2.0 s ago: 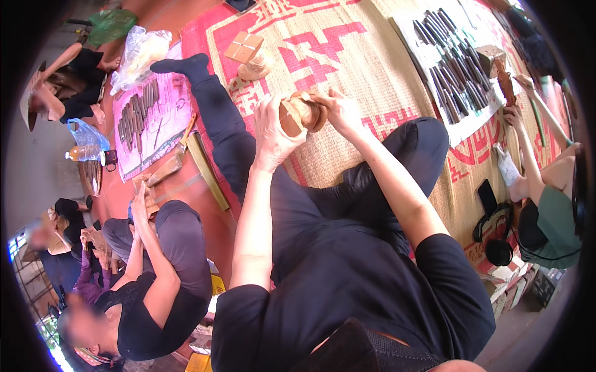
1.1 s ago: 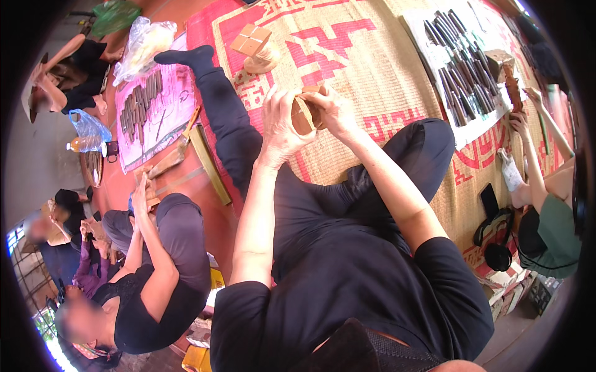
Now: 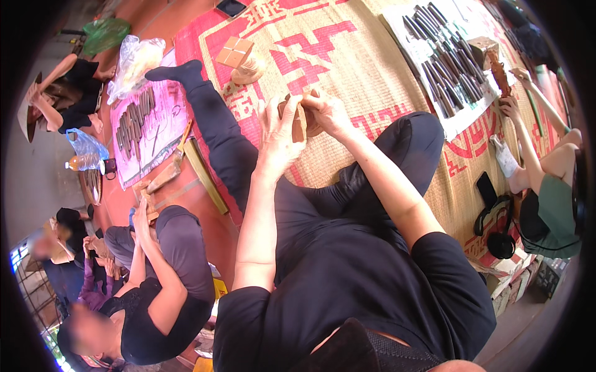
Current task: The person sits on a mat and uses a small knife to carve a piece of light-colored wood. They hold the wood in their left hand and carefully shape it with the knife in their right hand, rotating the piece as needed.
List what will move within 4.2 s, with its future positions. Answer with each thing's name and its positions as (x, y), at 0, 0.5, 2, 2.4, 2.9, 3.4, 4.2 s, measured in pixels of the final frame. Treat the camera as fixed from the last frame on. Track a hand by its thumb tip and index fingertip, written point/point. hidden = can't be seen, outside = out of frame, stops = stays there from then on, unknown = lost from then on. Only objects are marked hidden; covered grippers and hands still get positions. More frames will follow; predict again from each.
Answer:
light wooden carving with square base: (301, 120) (298, 125) (292, 113) (286, 111) (283, 110) (287, 107) (285, 101)
small carving knife: (305, 97) (299, 107) (294, 110) (291, 110) (290, 108) hidden hidden
left hand: (300, 140)/(299, 95) (300, 135)/(275, 111) (291, 134)/(279, 99) (285, 129)/(268, 95) (280, 124)/(260, 92) (288, 114)/(270, 86) (294, 104)/(269, 81)
right hand: (306, 107)/(296, 101) (310, 112)/(307, 105) (304, 121)/(291, 114) (302, 121)/(288, 114) (303, 121)/(285, 111) (315, 104)/(299, 90) (318, 111)/(307, 83)

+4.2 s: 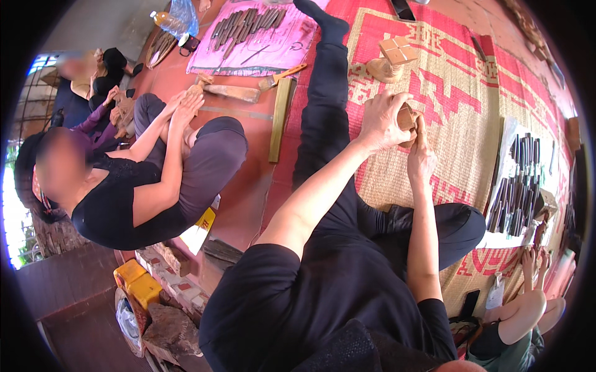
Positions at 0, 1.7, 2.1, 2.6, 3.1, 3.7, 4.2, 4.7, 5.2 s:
light wooden carving with square base: (407, 121) (415, 134) stops
left hand: (410, 129)/(410, 96) (443, 150)/(440, 118) stops

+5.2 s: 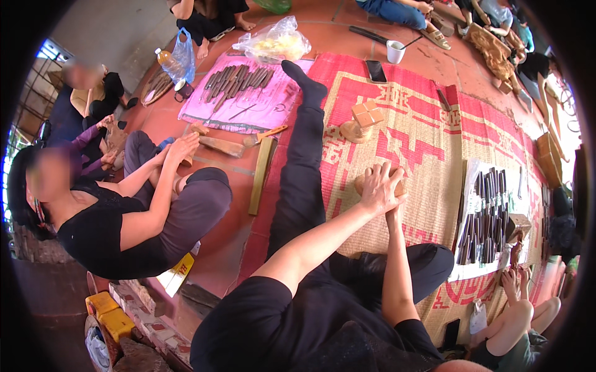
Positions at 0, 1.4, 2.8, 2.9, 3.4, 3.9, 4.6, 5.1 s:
right hand: (390, 191)/(392, 186) (394, 197)/(392, 186) (383, 191)/(384, 186) (377, 194)/(380, 189) (366, 201)/(371, 198) (368, 199)/(373, 195) stops

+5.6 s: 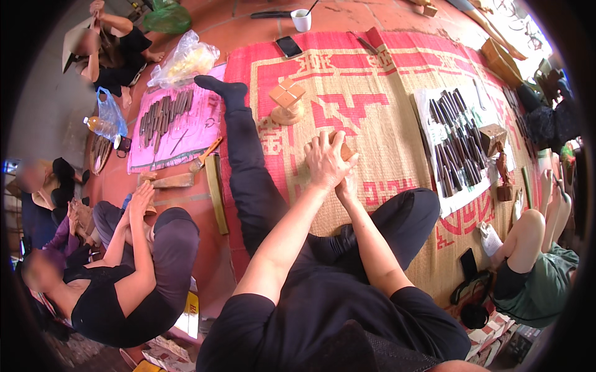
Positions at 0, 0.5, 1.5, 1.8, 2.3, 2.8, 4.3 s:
right hand: (331, 168)/(334, 160) (329, 168)/(335, 162) (340, 160)/(342, 155) (338, 162)/(343, 155) (344, 160)/(343, 152) (341, 163)/(344, 155) (335, 168)/(337, 164)

